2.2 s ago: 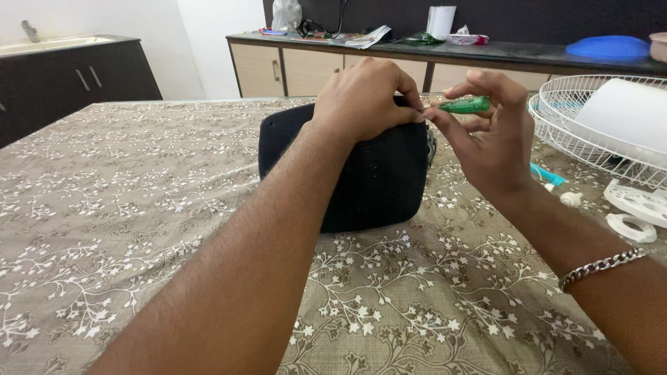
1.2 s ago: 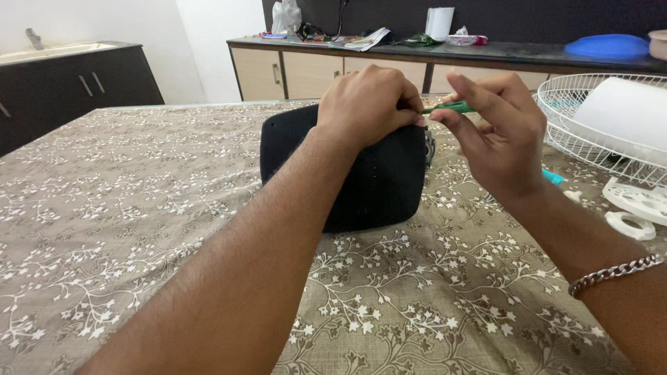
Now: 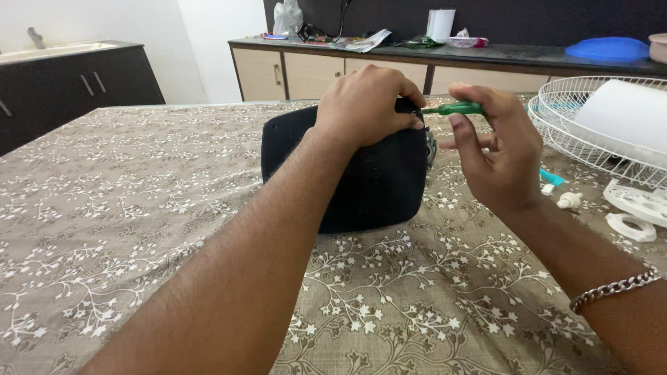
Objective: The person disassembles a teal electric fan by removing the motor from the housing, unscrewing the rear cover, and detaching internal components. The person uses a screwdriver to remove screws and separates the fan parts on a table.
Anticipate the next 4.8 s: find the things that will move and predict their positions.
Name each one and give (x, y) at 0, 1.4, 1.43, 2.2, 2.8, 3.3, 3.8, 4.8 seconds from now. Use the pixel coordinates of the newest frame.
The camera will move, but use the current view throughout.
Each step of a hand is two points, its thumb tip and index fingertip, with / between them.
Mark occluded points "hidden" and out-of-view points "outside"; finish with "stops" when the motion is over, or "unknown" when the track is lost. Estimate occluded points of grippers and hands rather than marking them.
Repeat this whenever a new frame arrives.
right hand: (453, 120)/(457, 89) (457, 124)/(462, 95) (454, 124)/(460, 95) (462, 114)/(467, 89) (453, 114)/(454, 96) (443, 120)/(442, 101) (462, 115)/(462, 89) (437, 120)/(441, 113)

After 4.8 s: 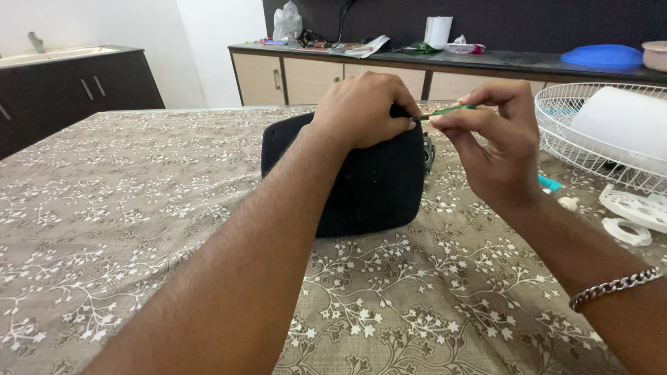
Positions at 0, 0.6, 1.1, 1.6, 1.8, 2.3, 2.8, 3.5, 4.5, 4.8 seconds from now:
green-handled screwdriver: (448, 110) (484, 105) (430, 153) (444, 157) (458, 176) (486, 170) (494, 161) (476, 144) (462, 151) (470, 156)
black vented cover plate: (348, 172) (349, 173) (349, 173) (348, 170) (340, 171) (340, 171) (340, 171) (356, 167) (368, 167) (370, 169)
left hand: (409, 127)/(415, 117) (412, 127)/(416, 120) (423, 128)/(405, 115) (438, 126)/(414, 123) (445, 143)/(429, 138) (460, 193)/(432, 171) (247, 105)/(229, 111) (280, 130)/(279, 126) (327, 140)/(292, 148) (325, 149)/(290, 154)
right hand: (436, 124)/(440, 118) (501, 88)/(490, 84) (417, 161)/(415, 170) (425, 160)/(414, 168) (449, 143)/(431, 156) (464, 176)/(459, 186) (480, 186)/(480, 179) (460, 154)/(459, 166) (424, 163)/(436, 167) (428, 171)/(438, 166)

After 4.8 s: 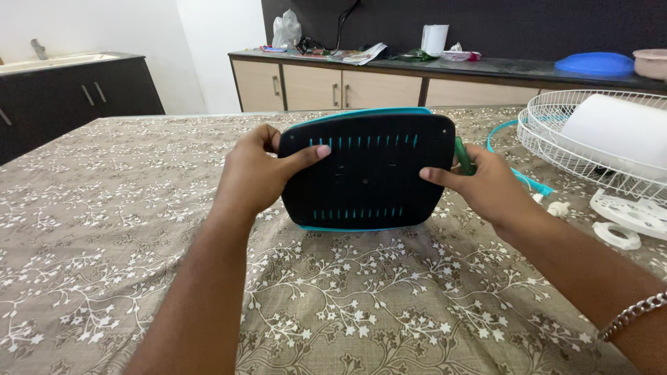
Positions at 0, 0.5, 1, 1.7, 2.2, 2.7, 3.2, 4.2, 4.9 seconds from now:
green-handled screwdriver: (464, 159) (437, 174) (423, 181) (430, 163) (384, 161) (385, 189) (393, 193) (416, 159) (413, 177)
black vented cover plate: (367, 173) (206, 183) (167, 226) (152, 270) stops
teal fan base housing: (363, 167) (363, 167) (363, 167) (363, 167) (363, 167) (367, 146) (356, 140) (379, 146) (370, 147)
white cylindrical capacitor: hidden (340, 179) (340, 179) (340, 179) (340, 179) (346, 155) (336, 158) (358, 159) (349, 163)
left hand: (323, 154)/(288, 159) (149, 143)/(140, 148) (154, 259)/(144, 259) (247, 225)/(231, 195) (338, 185)/(276, 178) (335, 164)/(322, 164) (298, 180)/(329, 167) (368, 176)/(350, 170) (366, 180)/(344, 174)
right hand: (423, 174)/(433, 170) (418, 180)/(425, 194) (412, 189)/(415, 201) (424, 155)/(415, 161) (395, 174)/(398, 174) (388, 189)/(378, 185) (399, 194)/(389, 177) (398, 161)/(406, 153) (386, 174)/(408, 171)

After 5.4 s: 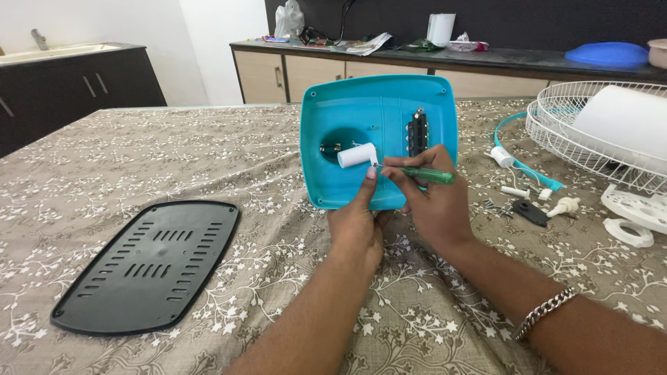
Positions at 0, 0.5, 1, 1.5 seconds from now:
green-handled screwdriver: (419, 173) (408, 168) (408, 156) (405, 166)
right hand: (391, 168)/(412, 166) (384, 169)/(413, 141) (393, 167)/(404, 138) (390, 170)/(388, 151)

